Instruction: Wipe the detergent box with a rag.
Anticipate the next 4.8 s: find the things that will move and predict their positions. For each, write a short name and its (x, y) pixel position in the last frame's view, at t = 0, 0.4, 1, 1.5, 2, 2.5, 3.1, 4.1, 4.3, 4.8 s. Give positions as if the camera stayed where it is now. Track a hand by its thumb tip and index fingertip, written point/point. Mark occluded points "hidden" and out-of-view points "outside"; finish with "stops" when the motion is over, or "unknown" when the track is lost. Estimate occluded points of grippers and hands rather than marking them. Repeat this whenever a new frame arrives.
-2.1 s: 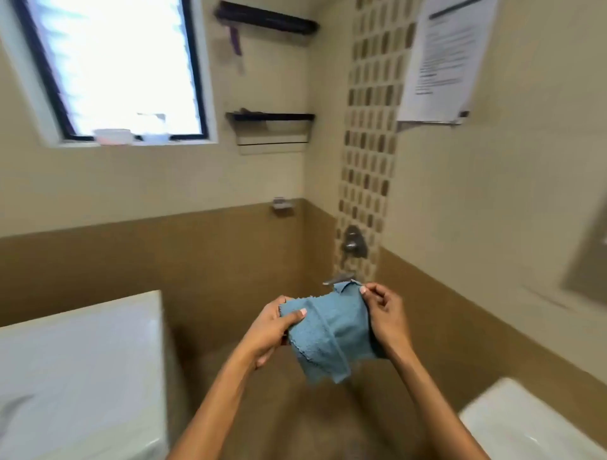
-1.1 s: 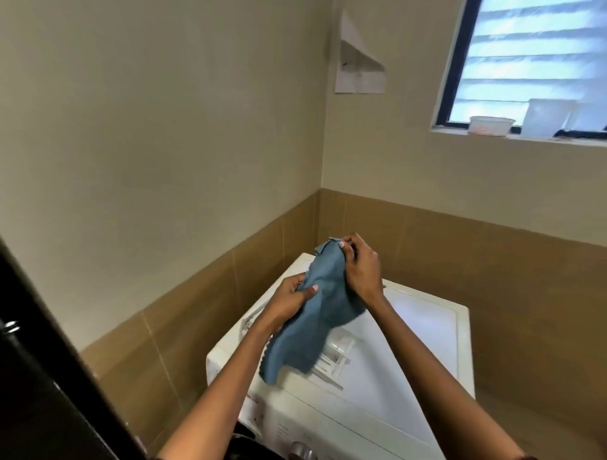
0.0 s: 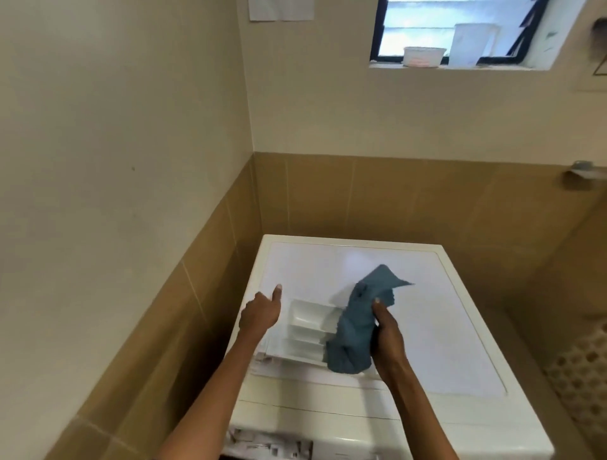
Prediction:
blue rag: (359, 321) (322, 330) (335, 343) (339, 351) (353, 355) (354, 332) (353, 338) (339, 344) (356, 346) (355, 351)
white detergent drawer: (313, 332) (330, 337) (327, 338) (328, 339) (330, 337) (325, 335) (325, 333) (331, 334) stops
left hand: (280, 286)/(262, 299) (280, 290)/(271, 311) (282, 293)/(272, 307) (281, 293)/(270, 306) (282, 292)/(271, 309) (280, 293)/(269, 307) (281, 292)/(269, 305) (283, 292)/(271, 306) stops
right hand: (371, 302)/(354, 302) (291, 334)/(293, 335) (293, 316)/(295, 330) (295, 319)/(298, 332) (304, 324)/(307, 330) (361, 326)/(352, 327) (324, 340)/(330, 355) (309, 359)/(309, 366) (336, 361)/(335, 375) (347, 370)/(340, 376)

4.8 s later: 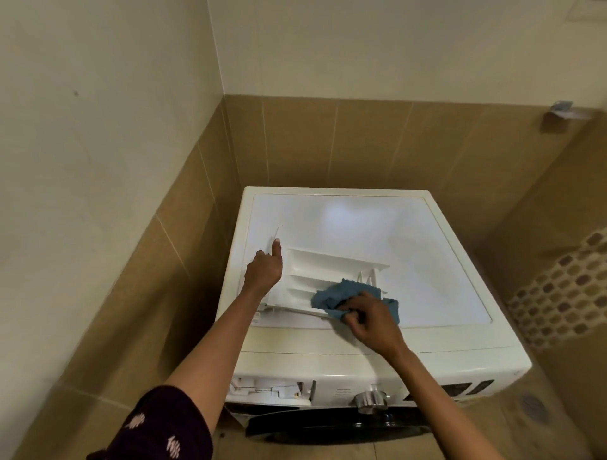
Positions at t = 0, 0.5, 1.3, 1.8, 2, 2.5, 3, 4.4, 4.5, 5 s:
blue rag: (353, 294) (373, 279) (378, 290) (325, 270) (294, 257) (304, 285) (370, 300) (399, 265) (402, 254) (371, 248)
white detergent drawer: (324, 285) (323, 287) (324, 289) (325, 288) (321, 290) (324, 287) (325, 289) (322, 288) (325, 286) (335, 268)
left hand: (277, 241)/(264, 257) (277, 243)/(267, 252) (275, 240)/(265, 254) (270, 243)/(267, 248) (267, 238)/(266, 255) (270, 242)/(262, 255) (269, 248)/(261, 255) (274, 241)/(266, 256) (278, 241)/(271, 252) (275, 237)/(279, 233)
right hand: (347, 312)/(338, 319) (364, 287)/(356, 282) (404, 286)/(395, 284) (287, 252)/(280, 241) (289, 280)/(274, 278) (325, 312)/(292, 304) (409, 315)/(378, 318) (422, 248)/(411, 250) (415, 226)/(401, 224) (314, 232)/(303, 221)

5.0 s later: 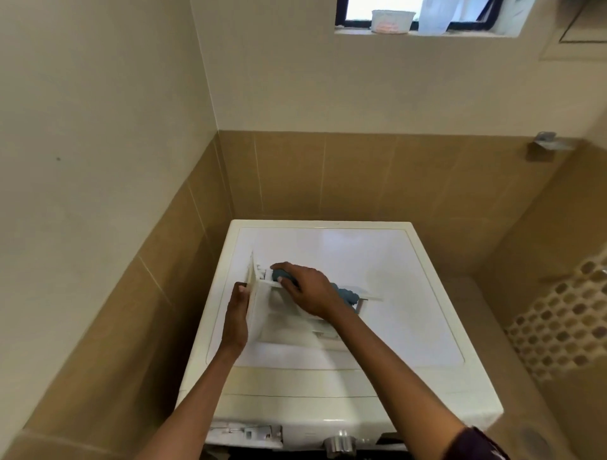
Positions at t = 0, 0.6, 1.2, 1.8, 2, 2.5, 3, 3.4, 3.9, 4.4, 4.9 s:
blue rag: (337, 292) (319, 304) (350, 299) (325, 321) (333, 355) (306, 338) (292, 334) (338, 340) (268, 315) (278, 338) (317, 333)
white detergent drawer: (302, 311) (302, 328) (301, 332) (289, 317) (292, 331) (293, 343) (299, 342) (295, 335) (303, 330) (304, 330) (296, 330)
left hand: (242, 282)/(250, 276) (257, 267)/(261, 292) (252, 292)/(256, 304) (242, 295)/(240, 293) (251, 315)/(235, 298) (231, 320)/(244, 323) (237, 341)/(242, 336) (234, 326)/(238, 335) (238, 296)/(243, 305) (267, 303)/(237, 300) (270, 306)/(244, 302)
right hand: (281, 277)/(273, 265) (277, 310)/(275, 305) (353, 307)/(346, 308) (320, 291)/(323, 301) (338, 310)/(335, 309) (310, 328)/(303, 324) (272, 340)/(265, 332) (352, 311)/(346, 302) (269, 342)/(251, 324) (266, 294)/(260, 279) (316, 310)/(301, 295)

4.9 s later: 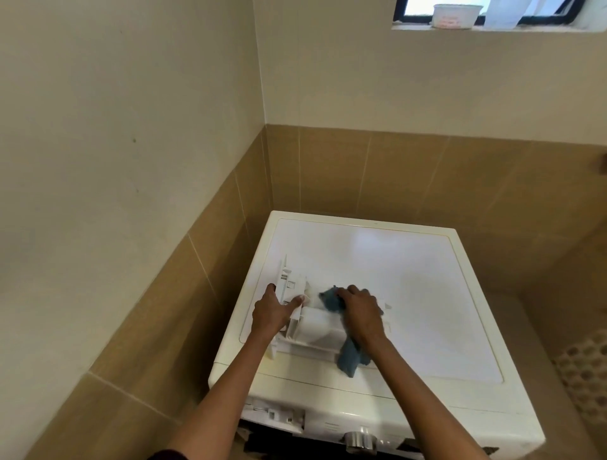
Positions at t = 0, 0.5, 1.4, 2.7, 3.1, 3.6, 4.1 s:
blue rag: (347, 327) (382, 334) (396, 321) (324, 257) (304, 260) (338, 277) (338, 294)
white detergent drawer: (327, 321) (331, 318) (332, 323) (335, 305) (327, 308) (324, 306) (322, 304)
left hand: (305, 294)/(280, 287) (302, 294)/(277, 287) (302, 296)/(281, 291) (295, 302)/(277, 274) (292, 307)/(274, 278) (292, 308)/(274, 274) (289, 304)/(270, 270)
right hand: (349, 304)/(335, 289) (384, 304)/(377, 300) (390, 295)/(392, 309) (323, 261)/(322, 259) (311, 260)/(307, 258) (325, 250)/(318, 252) (313, 251)/(307, 247)

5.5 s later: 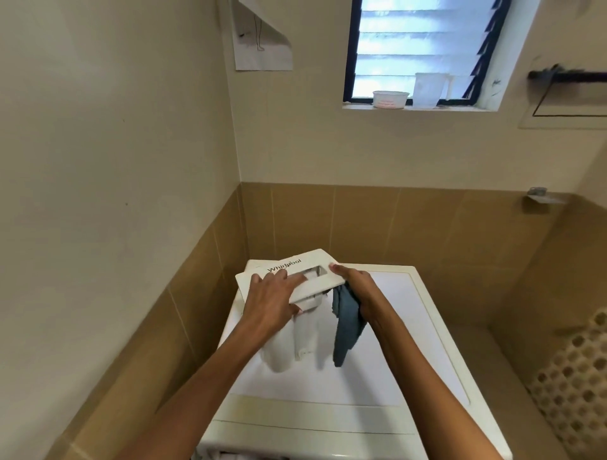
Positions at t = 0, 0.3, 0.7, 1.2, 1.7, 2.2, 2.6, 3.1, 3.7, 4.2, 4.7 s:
blue rag: (347, 321) (350, 321) (353, 333) (373, 301) (298, 299) (326, 358) (359, 340) (301, 361) (357, 309) (368, 343) (349, 351)
white detergent drawer: (296, 308) (295, 308) (292, 314) (297, 321) (284, 323) (287, 320) (285, 317) (290, 304) (287, 308) (305, 295) (300, 275)
left hand: (304, 299)/(305, 266) (306, 290)/(274, 255) (250, 288)/(252, 288) (251, 284)/(271, 289) (239, 290)/(254, 299) (245, 285)/(257, 294) (249, 280)/(257, 287) (252, 278)/(261, 285) (248, 274)/(254, 281) (270, 264)/(281, 259) (259, 281)/(270, 274)
right hand: (330, 267)/(330, 278) (334, 269)/(336, 279) (336, 275)/(337, 287) (316, 274)/(320, 272) (288, 315)/(266, 314) (269, 308)/(257, 302) (309, 290)/(297, 288) (265, 308)/(254, 291) (362, 286)/(339, 270) (349, 275)/(341, 305) (317, 285)/(313, 300)

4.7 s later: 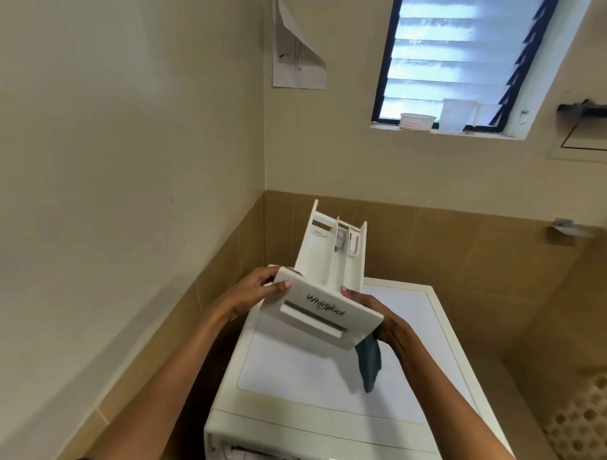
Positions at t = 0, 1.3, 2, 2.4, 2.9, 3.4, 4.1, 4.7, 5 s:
blue rag: (368, 359) (317, 294) (353, 335) (354, 339) (337, 311) (343, 315) (367, 322) (362, 319) (376, 336)
white detergent drawer: (327, 280) (313, 347) (315, 349) (315, 349) (316, 355) stops
left hand: (294, 279)/(300, 276) (291, 317)/(280, 305) (295, 318)/(281, 308) (295, 317)/(283, 308) (295, 323)/(281, 311) (294, 322)/(279, 311) (297, 322)/(282, 309) stops
right hand: (340, 292)/(335, 306) (326, 290)/(307, 282) (305, 297)/(297, 295) (309, 297)/(302, 295) (346, 297)/(323, 304) (343, 309)/(323, 314) (372, 302)/(351, 307) (366, 314)/(346, 318) (366, 310)/(346, 316)

